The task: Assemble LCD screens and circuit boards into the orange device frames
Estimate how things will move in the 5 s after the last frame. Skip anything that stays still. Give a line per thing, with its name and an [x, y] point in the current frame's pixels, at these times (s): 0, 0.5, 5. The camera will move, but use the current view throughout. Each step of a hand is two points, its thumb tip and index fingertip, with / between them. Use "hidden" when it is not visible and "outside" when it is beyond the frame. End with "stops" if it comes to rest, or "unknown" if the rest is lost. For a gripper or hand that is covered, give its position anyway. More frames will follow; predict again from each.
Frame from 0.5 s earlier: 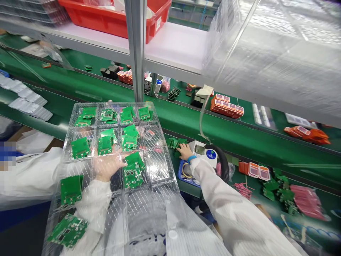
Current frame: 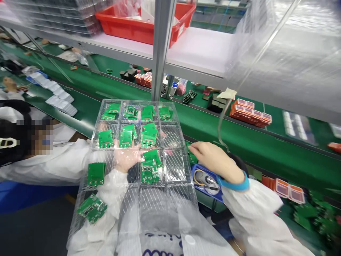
stack of green circuit boards: [148, 169] [149, 173] [190, 143]
right hand: [188, 147]/[188, 152] [149, 171]/[153, 159] [182, 145]/[185, 144]

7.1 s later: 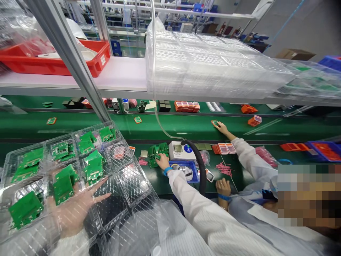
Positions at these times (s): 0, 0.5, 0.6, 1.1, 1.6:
clear plastic compartment tray of circuit boards: [83, 199] [84, 198] [84, 197] [84, 200] [86, 206]
left hand: [51, 194]/[77, 179] [55, 194]/[77, 179] [56, 196]/[77, 179] [52, 197]/[77, 184] [49, 205]/[74, 190]
right hand: [156, 158]/[158, 155] [152, 164]/[153, 157] [151, 167]/[151, 160] [152, 171]/[152, 164] [147, 168]/[146, 167]

